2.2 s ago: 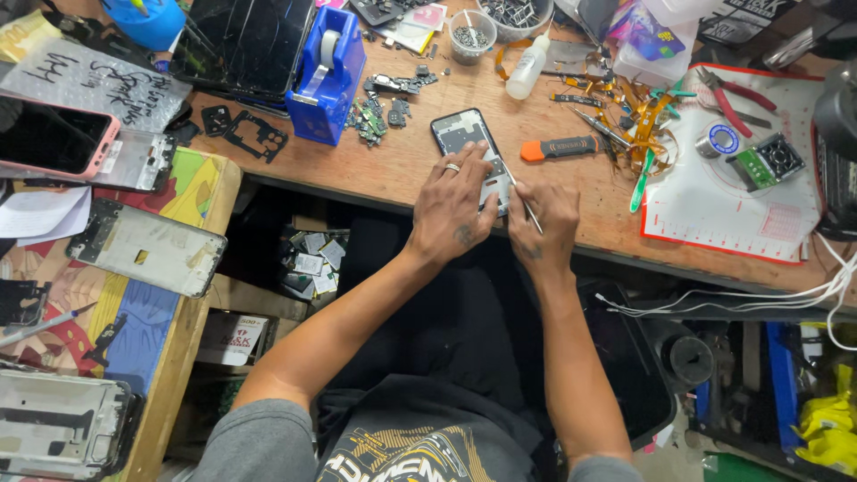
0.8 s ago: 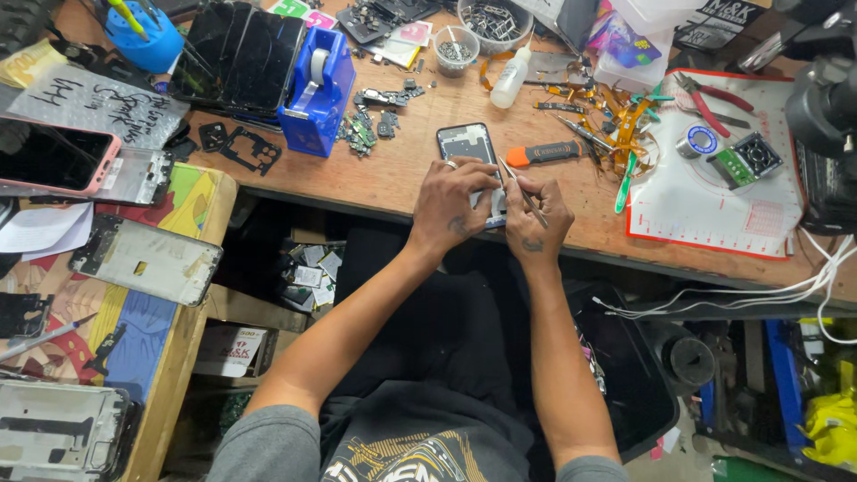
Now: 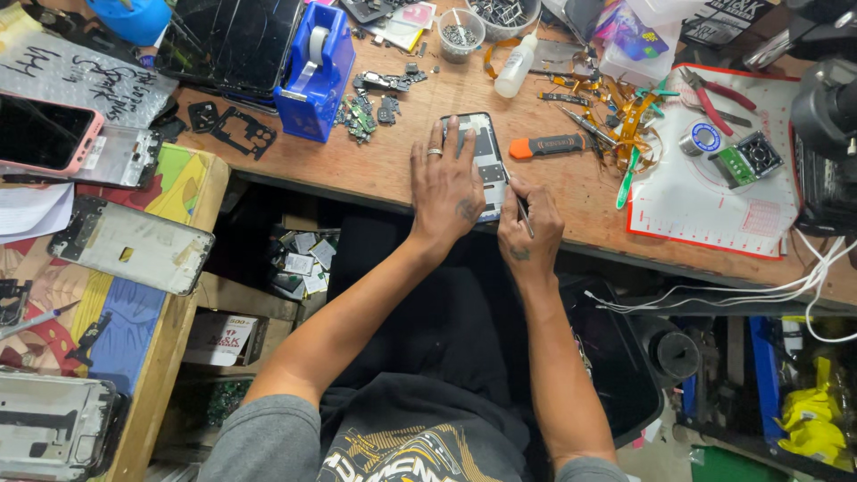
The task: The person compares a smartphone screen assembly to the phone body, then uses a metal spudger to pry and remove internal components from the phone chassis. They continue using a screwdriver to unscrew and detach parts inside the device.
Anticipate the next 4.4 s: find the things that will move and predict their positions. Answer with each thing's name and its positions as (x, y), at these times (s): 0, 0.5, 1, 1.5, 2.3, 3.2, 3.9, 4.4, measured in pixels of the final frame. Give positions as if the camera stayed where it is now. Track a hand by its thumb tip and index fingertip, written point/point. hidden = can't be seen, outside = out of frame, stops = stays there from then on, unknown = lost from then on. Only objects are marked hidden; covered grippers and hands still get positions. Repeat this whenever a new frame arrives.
opened smartphone chassis: (474, 167) (472, 162) (475, 166) (471, 170) (480, 157) (491, 175) (484, 177) (441, 180)
metal tweezers (pry tool): (521, 205) (515, 158) (521, 146) (506, 162) (527, 168) (542, 159) (524, 160) (511, 161)
left hand: (475, 169)/(468, 128) (476, 169)/(466, 129) (475, 176)/(466, 131) (476, 165)/(449, 115) (498, 151)/(487, 115) (484, 152)/(480, 137) (474, 152)/(464, 127) (447, 146)/(442, 124)
right hand: (512, 188)/(516, 184) (506, 146)/(509, 147) (510, 136)/(513, 137) (496, 149)/(495, 138) (508, 155)/(498, 145) (518, 152)/(517, 138) (521, 168)/(513, 147) (538, 149)/(540, 132)

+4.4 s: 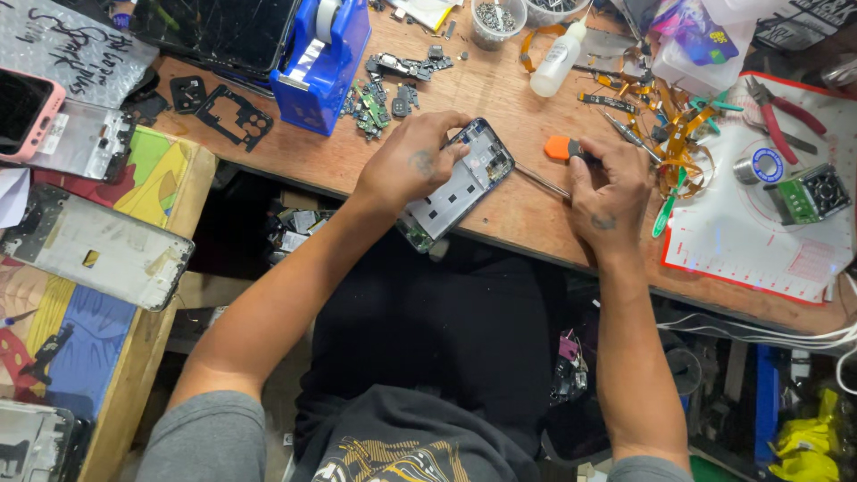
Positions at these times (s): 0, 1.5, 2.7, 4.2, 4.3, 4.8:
opened smartphone chassis: (455, 185) (446, 146) stops
metal tweezers (pry tool): (545, 183) (546, 153) stops
red-capped precision screwdriver: (635, 141) (682, 92) (548, 154) (544, 137) stops
left hand: (467, 146)/(464, 115) (495, 176)/(488, 113) (495, 183)/(487, 119) (491, 181)/(482, 123) (487, 183)/(483, 120) (476, 180)/(481, 130)
right hand: (576, 161)/(583, 141) (675, 122)/(687, 105) (529, 155)/(582, 119) (538, 144)/(571, 104) (529, 153)/(568, 110) (521, 151)/(564, 109)

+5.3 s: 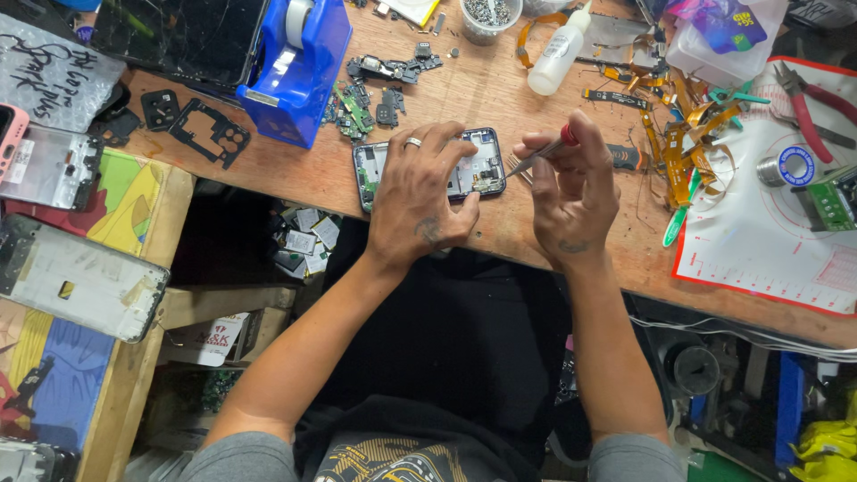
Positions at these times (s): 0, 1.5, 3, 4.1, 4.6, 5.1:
red-capped precision screwdriver: (541, 154) (535, 164) (570, 138) (584, 139) stops
left hand: (471, 200)/(469, 151) (472, 195)/(472, 152) (486, 186)/(488, 167) (491, 182)/(500, 172) (478, 152)/(480, 142) (472, 11)/outside
right hand: (526, 164)/(573, 114) (514, 173)/(554, 133) (552, 146)/(622, 112) (563, 145)/(636, 110) stops

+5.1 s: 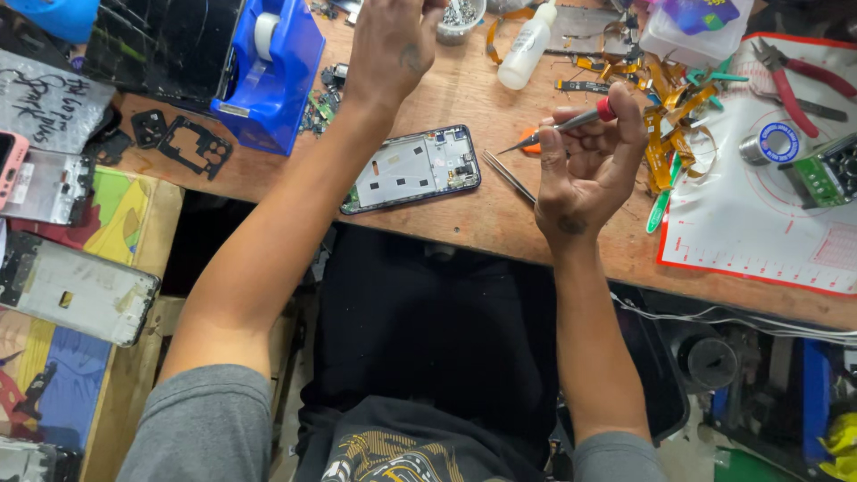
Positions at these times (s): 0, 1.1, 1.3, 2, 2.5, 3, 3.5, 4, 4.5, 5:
red-capped precision screwdriver: (562, 127) (515, 145) (513, 144) (501, 147) (503, 145) (502, 140) (481, 146) (496, 147) stops
left hand: (444, 12)/(435, 1) (464, 199)/(447, 140) (462, 199)/(447, 161) stops
right hand: (544, 134)/(614, 99) (497, 157)/(543, 113) (496, 157)/(541, 111) (483, 162)/(520, 119) (483, 160)/(522, 117) (469, 149)/(517, 106) (468, 151)/(488, 116) (475, 157)/(508, 112) (486, 157)/(519, 108) (478, 159)/(524, 111)

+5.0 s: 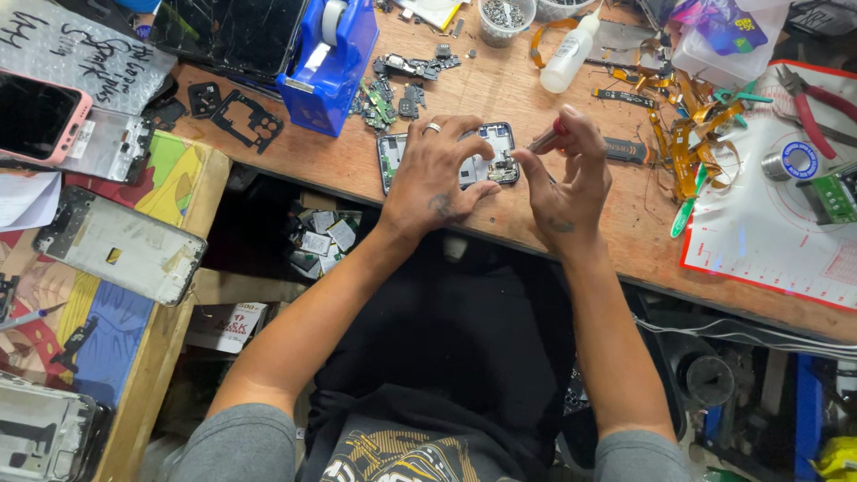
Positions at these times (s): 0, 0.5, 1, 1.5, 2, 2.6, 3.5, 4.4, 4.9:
red-capped precision screwdriver: (540, 141) (544, 135) (552, 134) (565, 124) (566, 124) (565, 125) (552, 130) (577, 122) (590, 121)
left hand: (497, 191)/(488, 159) (497, 193)/(488, 161) (497, 193)/(488, 161) (498, 191)/(487, 160) (498, 191)/(488, 160) (499, 191)/(488, 160) (499, 195)/(490, 160) (505, 168)/(503, 160) (504, 110)/(486, 109)
right hand: (516, 156)/(568, 110) (527, 150)/(580, 102) (531, 147)/(586, 103) (547, 135)/(608, 86) (547, 133)/(610, 86) (543, 135)/(607, 91) (528, 142)/(585, 98) (554, 132)/(629, 95) (567, 127)/(645, 95)

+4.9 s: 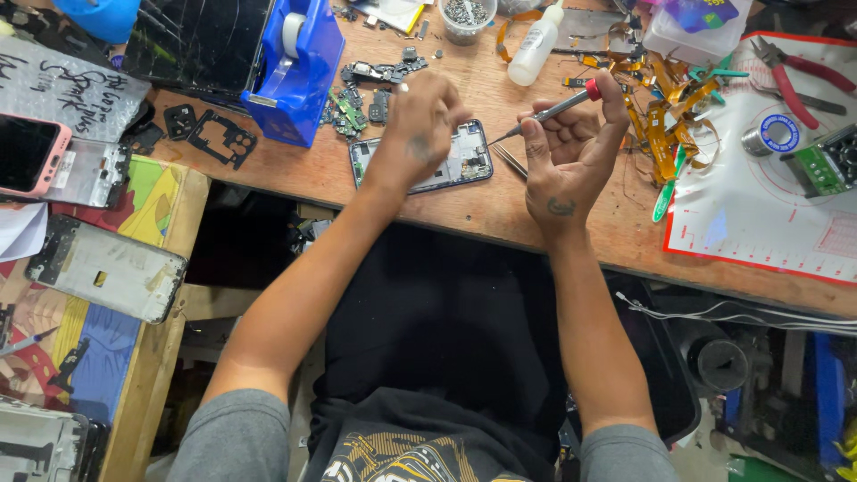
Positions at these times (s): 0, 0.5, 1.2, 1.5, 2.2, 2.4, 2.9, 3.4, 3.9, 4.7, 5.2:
red-capped precision screwdriver: (549, 114) (554, 111) (513, 133) (508, 135) (501, 142) (503, 143) (493, 150) (501, 148) (501, 143) (497, 146) (496, 138)
left hand: (469, 109)/(451, 110) (444, 3)/outside (437, 154)/(457, 151) (436, 161)/(457, 161) (438, 168)/(452, 167) (439, 166)/(449, 166) (437, 166)/(449, 164) (441, 173)/(449, 170) (463, 177)/(453, 169) (455, 174)/(451, 168) (452, 170)/(451, 165)
right hand: (528, 121)/(600, 83) (533, 121)/(606, 80) (493, 149)/(546, 102) (492, 149)/(540, 106) (485, 158)/(525, 109) (486, 159)/(526, 109) (477, 170)/(510, 123) (487, 154)/(516, 111) (495, 157)/(522, 112) (488, 156)/(514, 112) (485, 160)/(518, 108)

